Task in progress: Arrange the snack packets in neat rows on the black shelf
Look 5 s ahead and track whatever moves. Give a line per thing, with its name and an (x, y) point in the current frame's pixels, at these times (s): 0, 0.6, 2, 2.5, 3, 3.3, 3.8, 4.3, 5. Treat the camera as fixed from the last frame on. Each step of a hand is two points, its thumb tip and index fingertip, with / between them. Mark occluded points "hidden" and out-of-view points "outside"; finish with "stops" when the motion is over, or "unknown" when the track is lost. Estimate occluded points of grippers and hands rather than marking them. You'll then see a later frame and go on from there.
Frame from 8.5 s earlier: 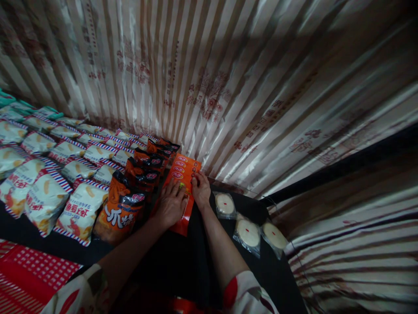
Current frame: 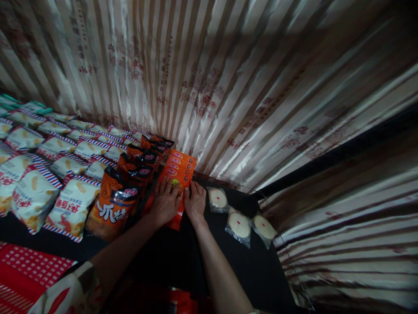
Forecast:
flat orange snack packet: hidden hidden outside outside outside outside outside outside (155, 311)
left hand: (179, 196)/(180, 185) (179, 196)/(179, 185) (180, 232)/(186, 218) (169, 301)/(181, 277) outside outside outside outside unknown
right hand: (188, 188)/(191, 181) (188, 187)/(191, 180) (190, 222)/(190, 210) (177, 278)/(173, 253) outside outside outside outside outside

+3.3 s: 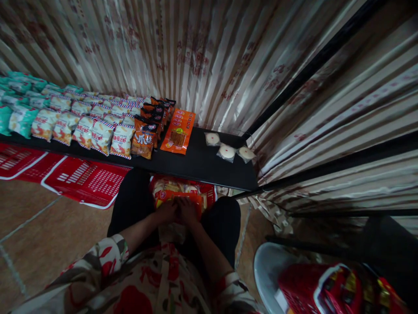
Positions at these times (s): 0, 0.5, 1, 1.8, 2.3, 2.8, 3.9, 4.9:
flat orange snack packet: (180, 201) (180, 200) (179, 196) (179, 196) (181, 197) (180, 201) (190, 189) (189, 183)
left hand: (177, 214)/(179, 209) (174, 210)/(176, 208) (172, 204)/(171, 200) unknown
right hand: (178, 209)/(176, 199) (178, 207)/(177, 200) (182, 208)/(181, 201) (186, 206)/(184, 201) (187, 206)/(185, 201) (186, 203)/(192, 192) (199, 190)/(198, 191) (195, 187)/(193, 182)

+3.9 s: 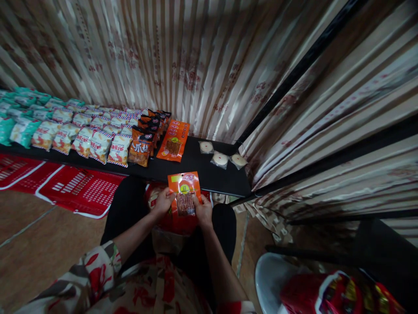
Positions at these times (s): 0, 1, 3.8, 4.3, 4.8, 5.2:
flat orange snack packet: (185, 195) (184, 189) (172, 191) (174, 186) (176, 177) (177, 169)
left hand: (180, 192)/(178, 191) (177, 192)/(176, 184) (169, 189)/(172, 184) (169, 178)/(171, 177) (172, 169)/(174, 168) (174, 160)/(175, 158)
right hand: (194, 195)/(192, 197) (190, 192)/(188, 188) unknown

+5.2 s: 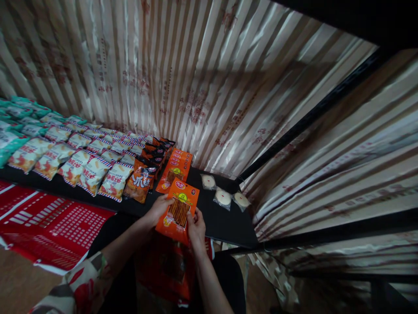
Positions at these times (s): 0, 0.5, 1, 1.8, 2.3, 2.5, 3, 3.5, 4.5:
flat orange snack packet: (178, 210) (176, 195) (176, 186) stops
left hand: (177, 201)/(178, 197) (173, 185)/(174, 181) (172, 175)/(172, 170) (171, 175)/(172, 171) (171, 176)/(172, 174) (172, 178)/(172, 174) (179, 183)/(180, 177) stops
right hand: (189, 212)/(192, 207) (186, 195)/(189, 190) (183, 185)/(187, 181) (184, 183)/(186, 180) (183, 183)/(185, 181) (183, 183)/(184, 182) (183, 183)/(188, 177) (184, 183)/(185, 179) (184, 178)/(185, 171)

